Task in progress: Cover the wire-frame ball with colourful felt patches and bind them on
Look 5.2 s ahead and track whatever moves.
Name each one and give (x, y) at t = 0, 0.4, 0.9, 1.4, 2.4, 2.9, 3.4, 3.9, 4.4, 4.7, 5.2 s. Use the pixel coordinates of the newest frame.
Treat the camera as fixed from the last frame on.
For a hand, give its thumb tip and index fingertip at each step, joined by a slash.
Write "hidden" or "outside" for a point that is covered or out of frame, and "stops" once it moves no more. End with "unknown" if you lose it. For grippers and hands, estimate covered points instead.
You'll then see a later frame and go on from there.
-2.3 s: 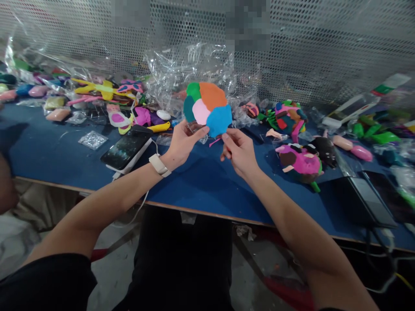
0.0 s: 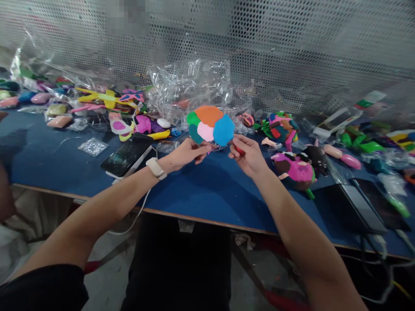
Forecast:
wire frame with multicoloured patches: (210, 127) (211, 126) (205, 123) (200, 117) (208, 124) (211, 125) (214, 129) (209, 126) (201, 123) (202, 124) (205, 124)
red patch: (239, 150) (240, 150) (245, 149) (234, 143) (231, 153) (236, 148) (230, 151) (228, 151) (232, 144) (226, 142) (226, 144)
left hand: (215, 146)/(207, 156) (215, 148)/(216, 150) (213, 141)/(206, 156) (211, 135)/(206, 151) (215, 145)/(210, 160) (217, 147)/(211, 160) (214, 149)/(209, 161) (217, 151)/(216, 152) (211, 144)/(209, 149) (211, 144)/(208, 150) (213, 146)/(212, 149)
right hand: (230, 138)/(231, 137) (232, 134)/(233, 134) (252, 127)/(245, 153) (224, 143)/(229, 141) (219, 146)/(216, 146) (219, 141)/(230, 148) (217, 143)/(223, 151) (215, 144)/(220, 152) (225, 145)/(223, 143) (223, 144)/(217, 146) (220, 145)/(215, 140)

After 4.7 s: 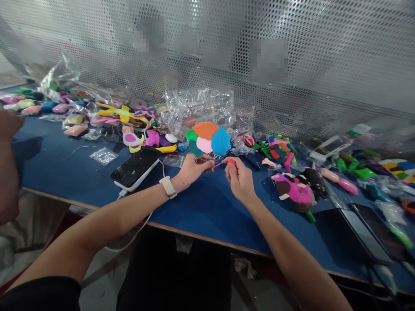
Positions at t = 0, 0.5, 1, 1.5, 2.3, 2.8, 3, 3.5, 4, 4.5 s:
wire frame with multicoloured patches: (208, 143) (211, 143) (211, 143) (217, 146) (213, 143) (212, 141) (213, 143) (215, 143) (214, 145) (218, 145)
red patch: (230, 161) (230, 163) (224, 165) (223, 165) (237, 165) (227, 165) (227, 167) (224, 167) (219, 172) (222, 167)
left hand: (216, 162)/(213, 166) (218, 163)/(216, 166) (218, 164)/(217, 166) (221, 168)/(221, 170) (216, 162)/(216, 163) (217, 162)/(215, 165) (218, 164)/(216, 164) (220, 164)/(216, 168) (220, 167)/(216, 166) (219, 168)/(217, 171)
right hand: (228, 162)/(221, 163) (225, 163)/(220, 158) (221, 167)/(218, 163) (220, 165)/(221, 164) (236, 166)/(229, 161) (221, 164)/(221, 159) (221, 165)/(220, 162) (217, 168)/(216, 164) (214, 172)/(212, 169) (222, 165)/(217, 161)

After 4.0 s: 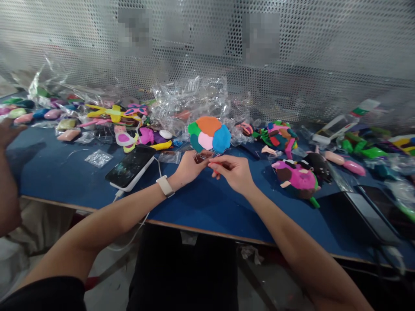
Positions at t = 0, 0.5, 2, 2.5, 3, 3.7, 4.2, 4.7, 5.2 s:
red patch: (215, 165) (218, 160) (225, 156) (217, 156) (216, 156) (206, 192) (204, 192) stops
right hand: (209, 165)/(208, 163) (216, 157)/(213, 154) (225, 152)/(222, 148) (218, 156)/(219, 153) (218, 157)/(215, 154) (204, 189)/(201, 191) (189, 199)/(199, 198) (191, 193)/(205, 199) (201, 189)/(213, 197)

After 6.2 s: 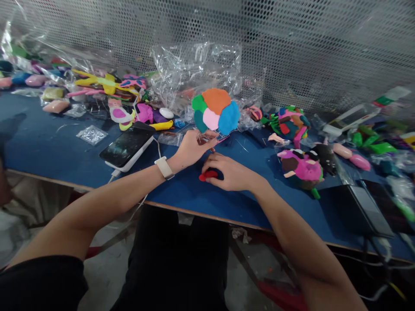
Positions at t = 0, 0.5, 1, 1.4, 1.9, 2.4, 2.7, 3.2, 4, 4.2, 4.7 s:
wire frame with multicoloured patches: (215, 113) (214, 114) (214, 113) (215, 114) (221, 118) (228, 121) (229, 121) (230, 121) (224, 116) stops
red patch: (208, 175) (210, 175) (209, 174) (218, 164) (225, 142) (221, 147) (221, 147) (223, 147) (218, 142) stops
left hand: (221, 139)/(215, 141) (220, 139)/(215, 141) (220, 139)/(213, 143) (219, 140)/(216, 141) (222, 147)/(219, 150) (224, 158)/(220, 157) (225, 157)/(222, 157) (223, 134)/(225, 154) (224, 133)/(219, 155) (224, 132)/(220, 153) (226, 139)/(222, 153)
right hand: (206, 179)/(202, 177) (208, 179)/(203, 181) (209, 172)/(204, 176) (211, 158)/(208, 152) (222, 141)/(227, 129) (222, 143)/(220, 141) (223, 142)/(217, 143) (223, 143)/(218, 137) (225, 143)/(224, 139) (225, 142)/(224, 140) (228, 141)/(225, 143)

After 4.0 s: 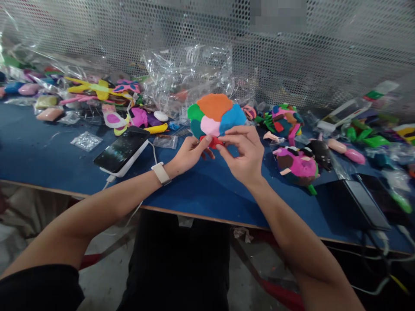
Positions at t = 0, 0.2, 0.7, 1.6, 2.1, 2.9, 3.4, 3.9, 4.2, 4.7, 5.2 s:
wire frame with multicoloured patches: (216, 117) (215, 116) (215, 117) (217, 121) (214, 119) (211, 116) (208, 117) (205, 119) (205, 120) (211, 117) (218, 116)
red patch: (211, 143) (211, 141) (209, 141) (214, 144) (210, 141) (205, 138) (204, 138) (197, 139) (196, 139) (208, 138) (216, 135)
left hand: (216, 134)/(214, 155) (216, 133)/(215, 154) (219, 139)/(217, 153) (226, 153)/(222, 156) (225, 148)/(216, 153) (220, 142)/(214, 147) (220, 140)/(212, 147) (216, 137)/(209, 144) (216, 137)/(209, 143) (213, 133)/(211, 138) (213, 126)/(213, 137)
right hand: (218, 143)/(217, 140) (218, 143)/(217, 141) (221, 142)/(219, 144) (225, 140)/(223, 143) (219, 140)/(217, 138) (225, 138)/(234, 121) (215, 141)/(220, 143) (211, 144)/(217, 149) (209, 147)/(214, 147) (216, 141)/(218, 141) (222, 137)/(222, 136)

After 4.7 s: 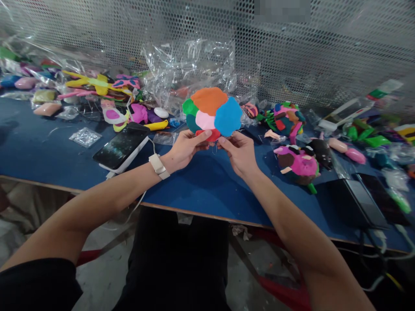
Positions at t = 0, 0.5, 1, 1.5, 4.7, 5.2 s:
wire frame with multicoloured patches: (212, 114) (220, 113) (221, 113) (218, 114) (207, 142) (207, 142)
red patch: (209, 136) (217, 132) (216, 134) (212, 133) (217, 144) (217, 144)

